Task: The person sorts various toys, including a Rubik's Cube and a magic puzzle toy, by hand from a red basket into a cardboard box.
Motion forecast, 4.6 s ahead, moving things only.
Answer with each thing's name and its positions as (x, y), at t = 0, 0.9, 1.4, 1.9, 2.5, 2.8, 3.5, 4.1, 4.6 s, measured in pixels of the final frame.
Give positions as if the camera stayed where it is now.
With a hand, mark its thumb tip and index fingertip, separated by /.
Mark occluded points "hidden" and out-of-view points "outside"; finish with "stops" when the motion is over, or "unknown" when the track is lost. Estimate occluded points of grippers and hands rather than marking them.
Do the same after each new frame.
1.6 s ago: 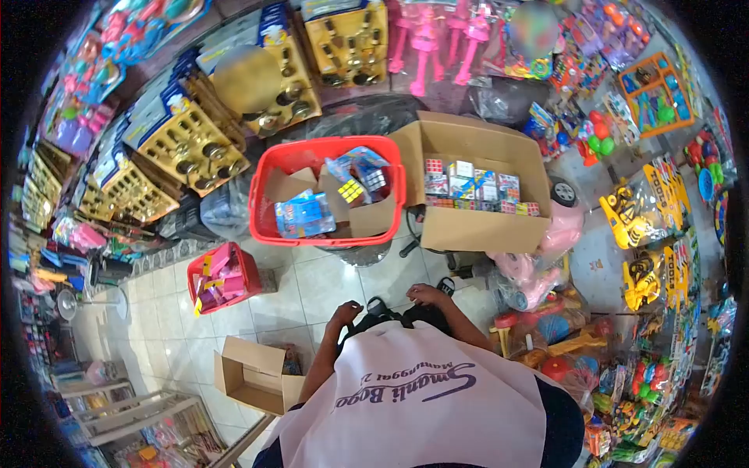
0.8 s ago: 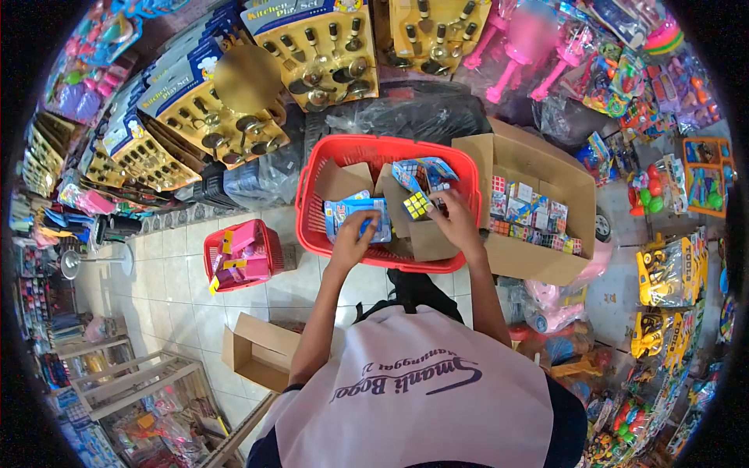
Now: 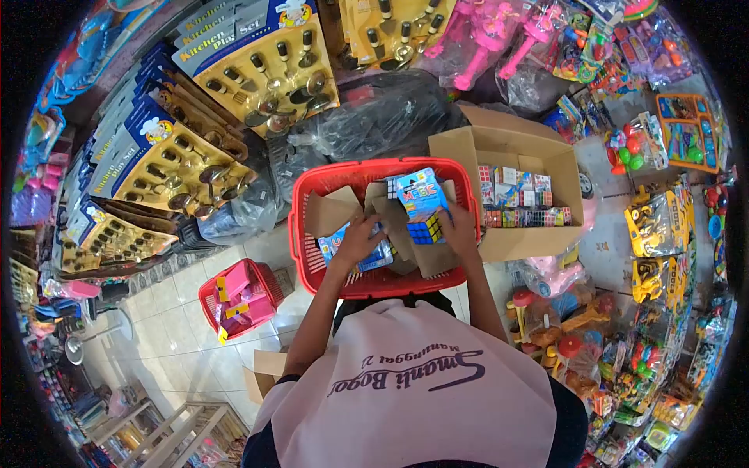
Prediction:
blue Magic cube blister pack: (420, 206) (360, 231) (382, 213) (377, 214) (367, 208) (359, 208) (367, 215) (413, 234) (485, 248)
blue Magic cube blister pack: (356, 243) (334, 251) hidden hidden hidden hidden hidden hidden hidden
white-faced cube pack with brown card back: hidden hidden hidden hidden (426, 250) (427, 254) (431, 243) (453, 212) (522, 204)
left hand: (385, 232)/(380, 218) (345, 230)/(351, 209) (353, 205)/(358, 194) (367, 206)/(368, 197) (357, 201)/(359, 192) (348, 200)/(351, 191) (355, 205)/(356, 195) (408, 217)/(410, 204) (489, 218)/(489, 208)
right hand: (441, 208)/(438, 200) (384, 226)/(376, 222) (404, 218)/(403, 211) (413, 223)/(420, 211) (424, 246)/(433, 232) (414, 251)/(432, 227) (442, 259)/(451, 246) (459, 248)/(458, 229) (536, 240)/(533, 224)

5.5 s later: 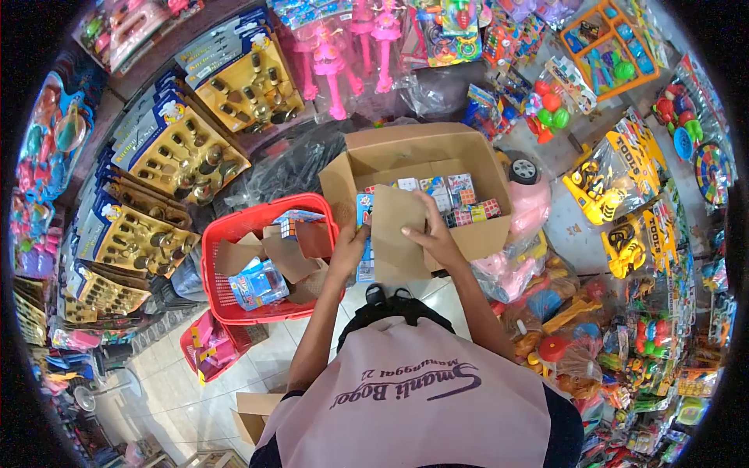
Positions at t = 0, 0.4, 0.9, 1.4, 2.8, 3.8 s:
blue Magic cube blister pack: (365, 238) (351, 216) (352, 172) (368, 162) (329, 180) (333, 168)
white-faced cube pack with brown card back: (399, 234) (380, 231) (423, 178) (454, 149) (382, 208) (397, 202)
left hand: (367, 223)/(371, 211) (356, 209)/(359, 206) (330, 165)/(332, 167) (345, 158)/(344, 159) (305, 177)/(309, 177) (310, 163)/(316, 163)
right hand: (406, 230)/(413, 200) (402, 221)/(401, 208) (450, 174)/(442, 169) (479, 146)/(461, 145) (393, 234)/(382, 211) (406, 178)/(398, 188)

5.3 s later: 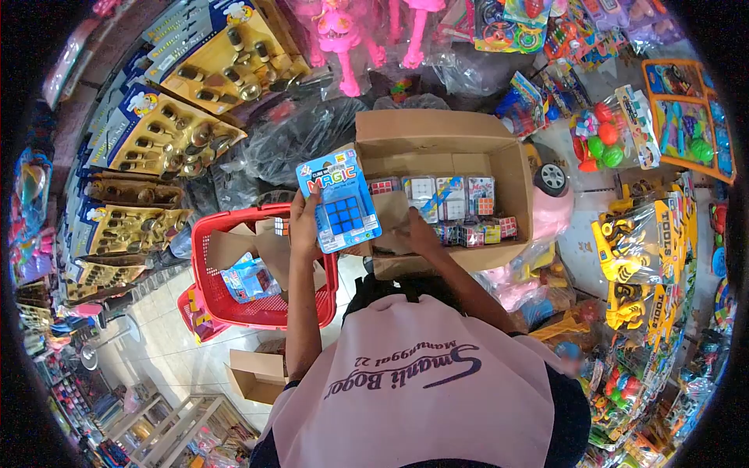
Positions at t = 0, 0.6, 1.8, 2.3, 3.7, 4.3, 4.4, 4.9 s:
blue Magic cube blister pack: (338, 200) (372, 196) (394, 230) (397, 229) (389, 216) stops
blue Magic cube blister pack: hidden hidden (352, 183) (419, 181) (427, 215) stops
left hand: (314, 188)/(321, 183) (352, 175)/(357, 171) (326, 170)/(333, 166) (404, 175)/(403, 169) (400, 225)/(401, 208) (406, 228)/(404, 207) stops
right hand: (397, 234)/(412, 215) (377, 229)/(377, 188) (401, 215)/(401, 197) (441, 187)/(423, 184) (420, 245)/(432, 221) (418, 248)/(423, 222) stops

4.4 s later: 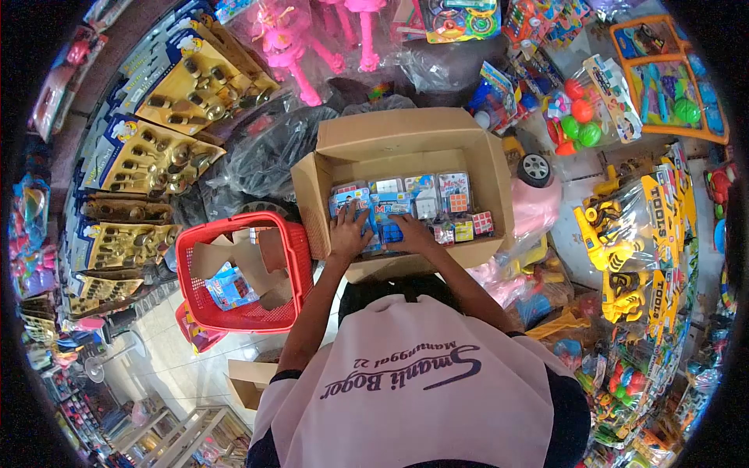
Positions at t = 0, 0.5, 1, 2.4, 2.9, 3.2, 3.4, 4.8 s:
blue Magic cube blister pack: (393, 216) (393, 217) (406, 208) stops
green-faced Magic cube pack: hidden hidden hidden (244, 269) (225, 271) (211, 276) (203, 286) (233, 295)
blue cube pack with brown card back: (231, 285) (231, 285) (231, 285) (229, 289) (225, 291) (214, 304) hidden (257, 311)
left hand: (370, 230)/(367, 209) (372, 227)/(367, 207) (358, 321)/(359, 314) (239, 300)/(230, 279) (216, 284)/(220, 270) (190, 277)/(202, 267) (182, 282)/(183, 270) (212, 280)/(224, 276)
right hand: (385, 247)/(392, 220) (385, 247)/(390, 219) (400, 293)/(402, 287) (250, 290)/(244, 267) (234, 282)/(232, 267) (226, 282)/(224, 269) (222, 287)/(224, 274) (273, 313)/(272, 295)

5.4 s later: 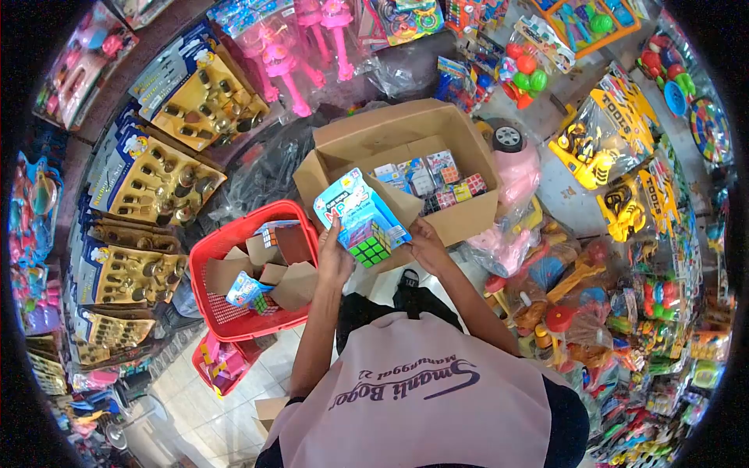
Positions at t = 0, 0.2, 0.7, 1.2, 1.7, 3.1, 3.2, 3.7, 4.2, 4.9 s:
green-faced Magic cube pack: (362, 221) (375, 221) (324, 194) (313, 185) (324, 184) (419, 132) (421, 133) (436, 152) (420, 172) (421, 173)
blue cube pack with brown card back: (396, 208) (405, 199) (409, 176) (395, 190) (395, 195) stops
left hand: (335, 218)/(347, 210) (350, 214)/(363, 209) (300, 191)/(311, 187) (291, 184)/(302, 180) (301, 181)/(311, 177) (406, 127)/(393, 115) (408, 128)/(391, 114) (369, 171)/(358, 158) (383, 189)/(371, 171) (389, 193)/(374, 170)
right hand: (405, 230)/(401, 214) (420, 213)/(418, 205) (430, 160)/(431, 159) (390, 174)/(390, 161) (393, 184)/(407, 177) (433, 151)/(432, 121) (434, 153)/(431, 122) (438, 159)/(445, 140) (418, 185)/(418, 164) (422, 183)/(420, 165)

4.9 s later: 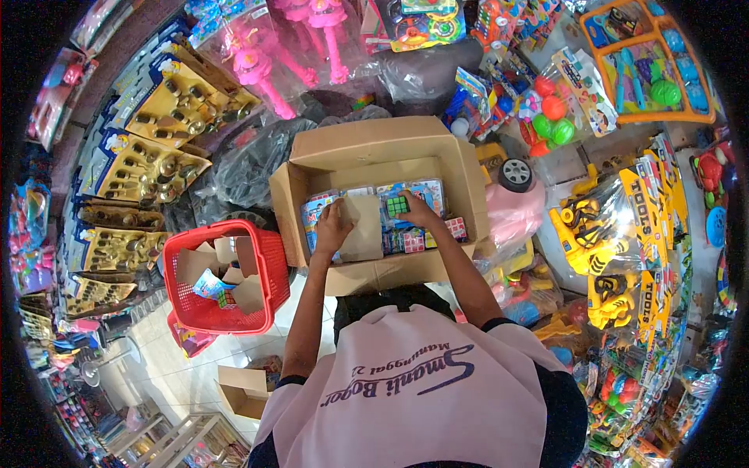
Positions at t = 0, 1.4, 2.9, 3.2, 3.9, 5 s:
yellow-faced Magic cube pack: (248, 295) (248, 295) (248, 295) (248, 284) (210, 281) (212, 301)
white-faced cube blister pack: hidden (237, 243) (237, 243) (237, 243) (217, 266) (212, 290)
left hand: (352, 225)/(341, 199) (327, 313)/(329, 310) (212, 300)/(215, 291) (222, 286)/(224, 274) (188, 283)/(192, 276) (186, 300)/(195, 294)
right hand: (395, 218)/(399, 195) (391, 300)/(397, 297) (248, 272)/(247, 263) (244, 268)/(245, 260) (200, 274)/(204, 256) (209, 320)/(205, 295)

